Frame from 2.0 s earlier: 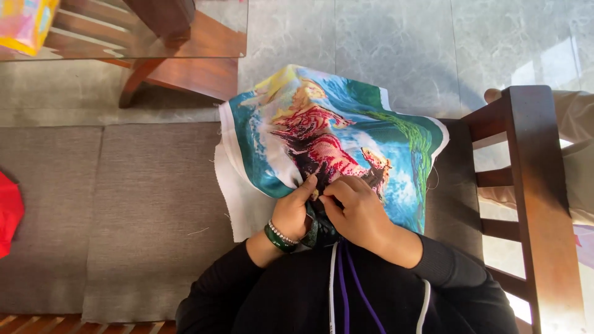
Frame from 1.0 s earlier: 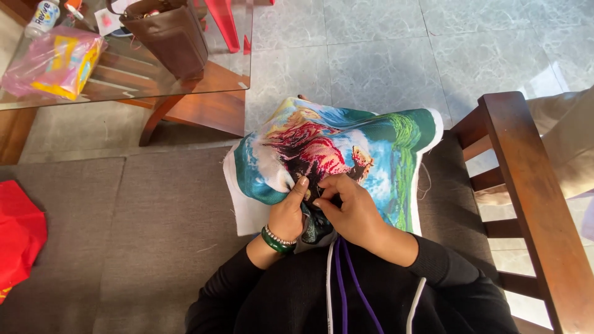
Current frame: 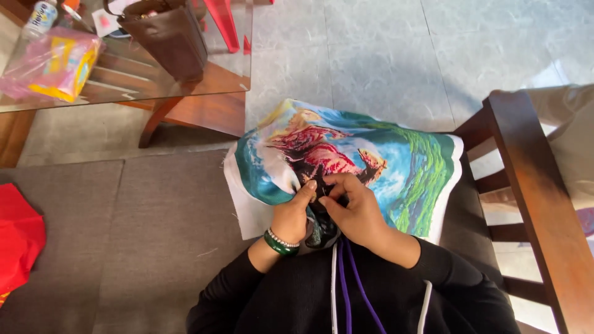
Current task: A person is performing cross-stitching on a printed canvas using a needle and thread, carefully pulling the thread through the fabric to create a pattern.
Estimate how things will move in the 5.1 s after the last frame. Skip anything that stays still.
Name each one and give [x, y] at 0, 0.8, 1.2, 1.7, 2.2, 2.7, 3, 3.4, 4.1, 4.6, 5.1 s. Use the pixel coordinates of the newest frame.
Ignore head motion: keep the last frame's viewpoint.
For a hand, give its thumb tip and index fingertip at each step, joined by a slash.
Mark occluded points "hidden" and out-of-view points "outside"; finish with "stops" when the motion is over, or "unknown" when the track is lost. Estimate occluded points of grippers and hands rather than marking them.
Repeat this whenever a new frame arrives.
left hand: [316, 189]/[314, 189] [330, 195]/[320, 182] [332, 190]/[323, 178] [326, 189]/[318, 179] [329, 197]/[318, 185] [328, 199]/[319, 189] [327, 201]/[318, 189] [327, 200]/[317, 186] [328, 212]/[319, 195] [326, 210]/[317, 191] [322, 200]/[311, 188]
right hand: [325, 201]/[327, 181] [332, 206]/[336, 193] [329, 199]/[336, 194] [325, 200]/[331, 197] [327, 204]/[332, 201] [327, 205]/[333, 203] [326, 206]/[332, 203] [323, 208]/[328, 204] [327, 211]/[331, 211] [326, 209]/[330, 211] [320, 206]/[324, 204]

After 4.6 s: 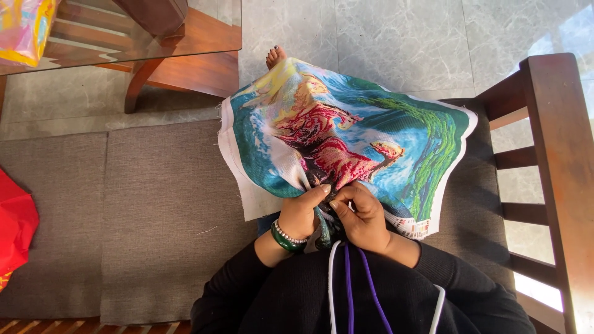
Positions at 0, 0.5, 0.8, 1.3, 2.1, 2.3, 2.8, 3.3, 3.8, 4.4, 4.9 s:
printed horse cross-stitch canvas: [339, 148] [335, 145] [335, 144] [338, 151] [331, 145] [330, 144] [331, 146] [327, 138] [321, 132] stops
needle with dark thread: [333, 197] [328, 187] [329, 187] [333, 193] [331, 178] [331, 155] [406, 93] [385, 113] [337, 143] [327, 155] [346, 159]
left hand: [333, 201]/[323, 179] [327, 184]/[314, 168] [324, 189]/[312, 169] [329, 196]/[320, 176] [324, 190]/[315, 172] [326, 193]/[318, 177] [326, 190]/[318, 177] [275, 167]/[269, 164] [287, 150]/[278, 124] [325, 182]/[320, 163] [298, 179]/[272, 150]
right hand: [332, 201]/[337, 202] [326, 194]/[330, 192] [328, 189]/[332, 190] [333, 196]/[336, 196] [332, 182]/[326, 168] [339, 149]/[334, 153] [416, 89]/[415, 87] [390, 109]/[390, 108] [338, 142]/[337, 142] [328, 157]/[325, 155] [347, 158]/[344, 156]

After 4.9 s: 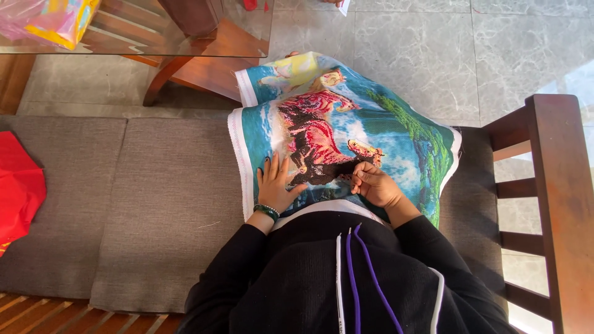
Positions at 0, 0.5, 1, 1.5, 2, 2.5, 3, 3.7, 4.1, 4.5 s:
needle with dark thread: [356, 173] [355, 174] [354, 174] [351, 174] [350, 174] [349, 175] [348, 174] [348, 175] [342, 174] [335, 173]
left hand: [308, 187]/[286, 155] [306, 186]/[286, 155] [294, 173]/[267, 154] [218, 217]/[188, 214] [180, 240]/[159, 256] [180, 241]/[159, 256] [180, 241]/[159, 256] [180, 241]/[159, 256] [186, 190]/[179, 202] [269, 146]/[245, 146]
right hand: [357, 171]/[354, 170] [356, 172]/[353, 170] [355, 172]/[353, 170] [352, 172]/[351, 170] [352, 173]/[350, 173] [351, 173]/[350, 173] [350, 173]/[350, 173] [351, 173]/[349, 173] [342, 175]/[342, 172] [336, 173]/[334, 173]

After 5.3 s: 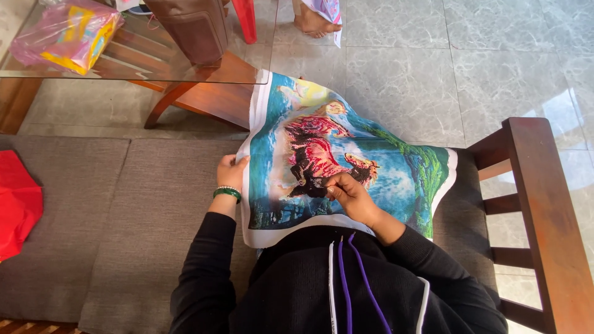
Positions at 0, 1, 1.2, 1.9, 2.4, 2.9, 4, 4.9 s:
printed horse cross-stitch canvas: [334, 162] [345, 163] [346, 170] [352, 178] [348, 171] [352, 168] stops
needle with dark thread: [327, 187] [340, 204] [309, 225] [355, 183] [367, 157] [333, 193] stops
left hand: [249, 157]/[239, 157] [286, 214]/[280, 199] [279, 194]/[310, 200] [320, 200]/[319, 184] [320, 202]/[311, 183] [324, 199]/[312, 175] [324, 198]/[312, 176] [329, 198]/[319, 178]
right hand: [329, 188]/[328, 188] [350, 201]/[344, 197] [315, 220]/[310, 222] [372, 160]/[366, 156] [375, 156]/[374, 155] [337, 192]/[334, 188] [337, 191]/[333, 188] [339, 193]/[338, 192]

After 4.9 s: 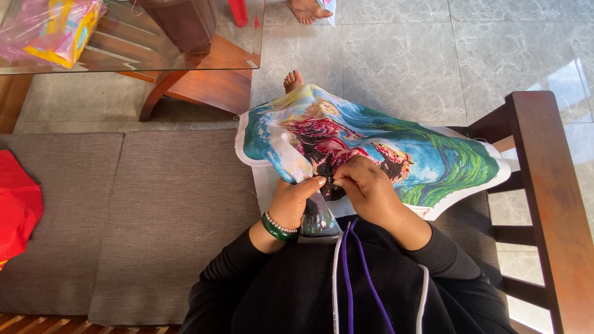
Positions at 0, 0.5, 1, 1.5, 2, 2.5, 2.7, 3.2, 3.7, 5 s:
needle with dark thread: [332, 180] [333, 182] [334, 183] [334, 185] [335, 182] [322, 174] [349, 177] [403, 170] [340, 185] [338, 187]
left hand: [328, 182]/[316, 163] [332, 184]/[321, 170] [336, 182]/[321, 169] [336, 186]/[326, 171] [329, 193]/[319, 173] [332, 189]/[330, 171] [336, 191]/[327, 171] [331, 191]/[321, 172] [331, 199]/[320, 173] [330, 196]/[319, 174]
right hand: [337, 177]/[336, 176] [337, 180]/[336, 181] [337, 182]/[338, 182] [337, 183]/[338, 185] [333, 184]/[339, 177] [329, 179]/[323, 181] [353, 174]/[345, 181] [409, 163]/[403, 167] [348, 187]/[346, 183] [343, 182]/[343, 186]

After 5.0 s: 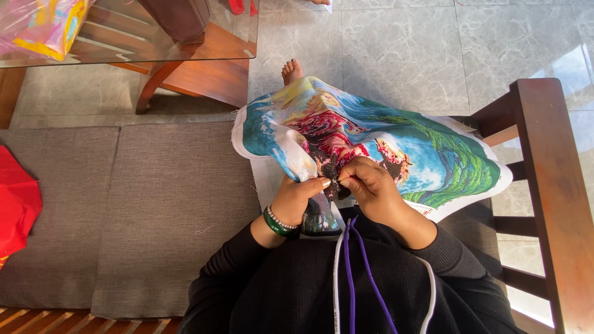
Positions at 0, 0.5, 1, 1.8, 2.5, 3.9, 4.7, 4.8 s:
needle with dark thread: [337, 181] [335, 178] [321, 183] [360, 188] [343, 181] [342, 181] [329, 165] [328, 170]
left hand: [329, 189]/[318, 167] [331, 185]/[322, 157] [335, 189]/[332, 175] [330, 193]/[321, 173] [334, 191]/[319, 164] [333, 187]/[324, 167] [336, 180]/[329, 154] [338, 178]/[331, 156]
right hand: [342, 176]/[341, 179] [337, 177]/[347, 169] [332, 186]/[319, 188] [372, 181]/[358, 181] [349, 183]/[347, 180] [346, 179]/[347, 182] [347, 172]/[333, 168] [342, 172]/[334, 175]

